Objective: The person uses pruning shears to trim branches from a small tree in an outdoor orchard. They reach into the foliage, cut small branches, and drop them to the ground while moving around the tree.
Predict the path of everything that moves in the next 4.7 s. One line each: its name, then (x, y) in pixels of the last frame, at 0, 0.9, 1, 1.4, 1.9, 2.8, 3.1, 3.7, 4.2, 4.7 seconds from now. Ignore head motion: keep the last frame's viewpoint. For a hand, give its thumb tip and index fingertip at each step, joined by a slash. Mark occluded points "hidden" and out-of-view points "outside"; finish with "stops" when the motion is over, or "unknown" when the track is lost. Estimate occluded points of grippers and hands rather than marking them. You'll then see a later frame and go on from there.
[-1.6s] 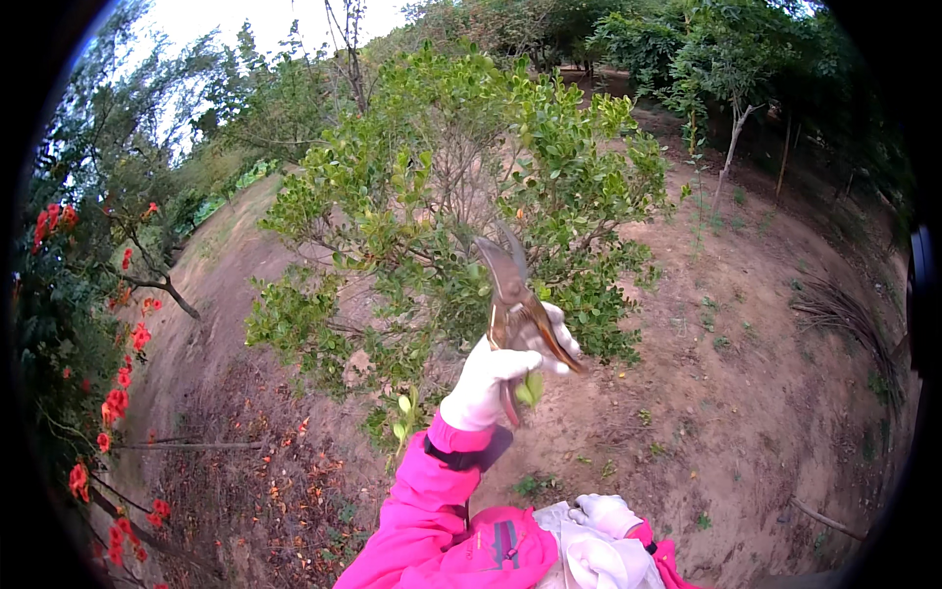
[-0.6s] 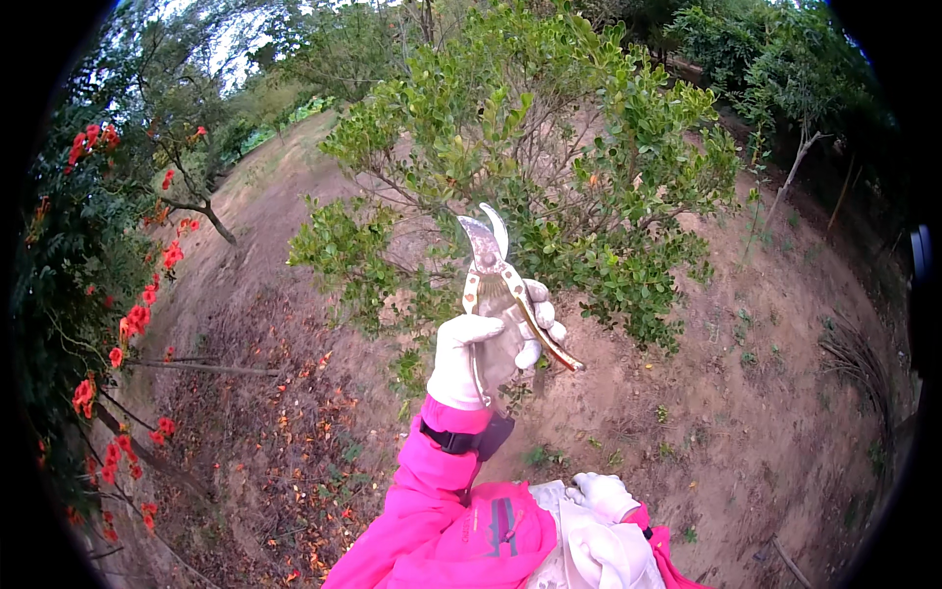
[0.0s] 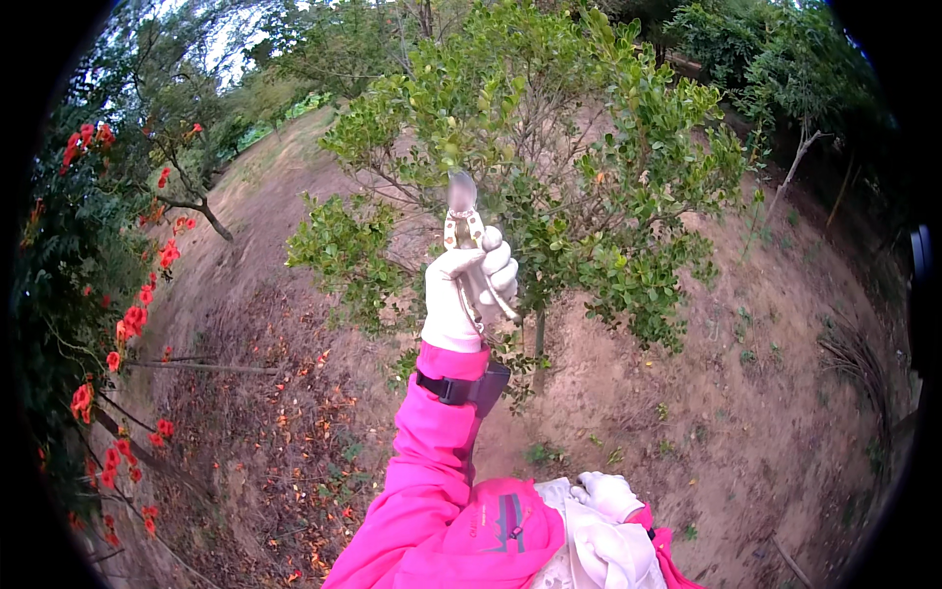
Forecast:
metal pruning shears: (467, 239) (343, 150) (347, 139) (525, 322) (610, 397) (578, 394) (566, 389) (659, 362) (728, 261) (717, 244)
left hand: (469, 249)/(489, 239) (316, 163)/(379, 130) (315, 147)/(374, 114) (492, 387)/(524, 388) (578, 421)/(611, 428) (563, 416)/(590, 415) (549, 410)/(574, 413) (651, 391)/(667, 383) (733, 268)/(734, 271) (722, 255)/(721, 253)
right hand: (573, 491)/(584, 487) (574, 489)/(584, 484) (572, 488)/(582, 483) (565, 488)/(576, 487) (588, 501)/(597, 501) (574, 488)/(585, 489) (552, 485)/(562, 487) (588, 454)/(598, 455) (665, 450)/(672, 452) (677, 433)/(683, 435)

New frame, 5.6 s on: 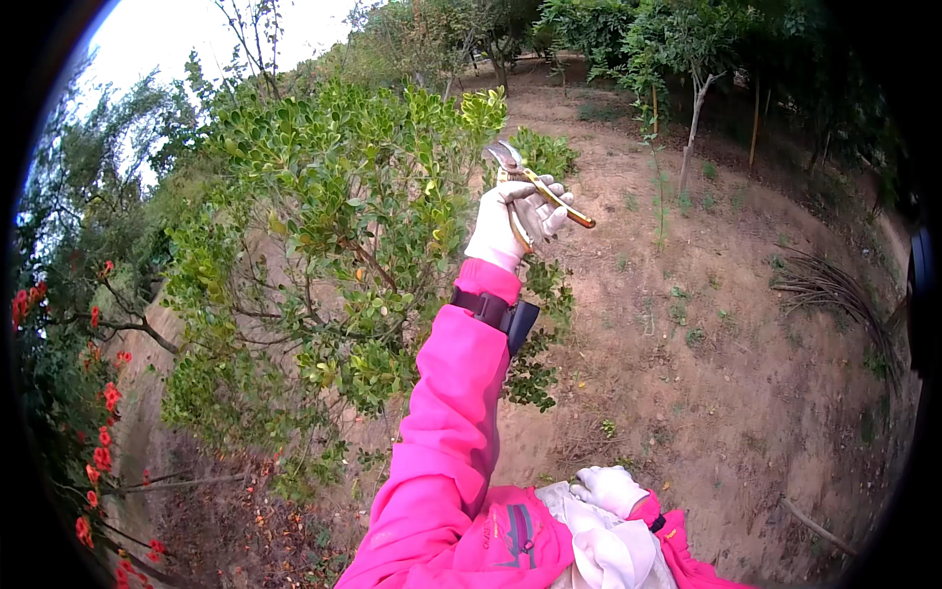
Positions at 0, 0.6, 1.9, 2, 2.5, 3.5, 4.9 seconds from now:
metal pruning shears: (523, 187) (492, 169) (493, 167) (489, 165) (604, 424) (365, 536) outside
left hand: (523, 185)/(549, 178) (501, 159)/(502, 156) (505, 160)/(504, 155) (505, 162)/(503, 157) (580, 464)/(611, 443) (381, 563)/(397, 545) outside
right hand: (572, 490)/(586, 484) (577, 490)/(590, 484) (576, 484)/(590, 478) (576, 484)/(590, 478) (561, 492)/(561, 484) (461, 550)/(465, 538) outside/(320, 586)

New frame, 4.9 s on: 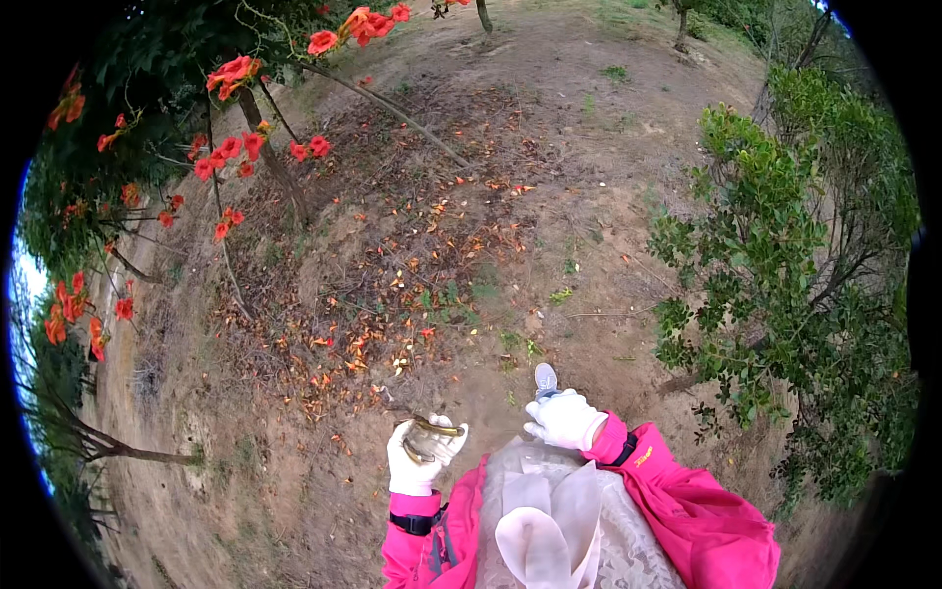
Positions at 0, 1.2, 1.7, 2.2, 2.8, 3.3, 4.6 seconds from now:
metal pruning shears: (419, 428) (504, 179) (515, 106) (527, 106) (572, 78) (652, 62) (667, 55)
left hand: (407, 420)/(422, 419) (496, 168)/(505, 165) (504, 99)/(518, 102) (523, 100)/(533, 102) (567, 78)/(578, 82) (645, 62)/(657, 72) (667, 52)/(672, 57)
right hand: (528, 427)/(540, 417) (590, 231)/(592, 231) (587, 154)/(597, 160) (588, 137)/(598, 144) (603, 117)/(609, 125) (659, 111)/(662, 113) (703, 78)/(707, 82)

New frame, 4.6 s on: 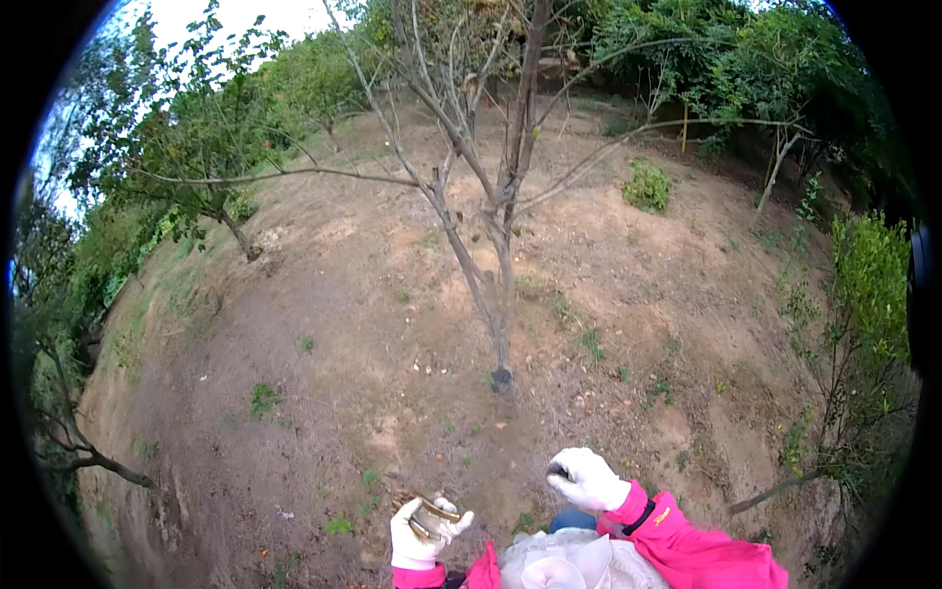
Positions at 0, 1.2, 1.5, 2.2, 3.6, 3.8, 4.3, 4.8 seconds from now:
metal pruning shears: (422, 511) (395, 455) (324, 436) (240, 398) (243, 312) (230, 316) (229, 323) (231, 330)
thin bare twig: hidden hidden (274, 130) (274, 130) (274, 130) (274, 130) (235, 134) (295, 196)
left hand: (410, 502)/(430, 499) (379, 455)/(391, 444) (312, 434)/(324, 424) (231, 399)/(240, 391) (237, 312)/(242, 306) (226, 317)/(233, 309) (227, 323)/(232, 315) (226, 329)/(228, 323)
right hand: (550, 482)/(555, 473) (497, 397)/(494, 400) (422, 371)/(419, 372) (312, 146)/(314, 145) (251, 185)/(254, 168) (229, 153)/(252, 130) (229, 144)/(230, 153) (285, 228)/(288, 227)

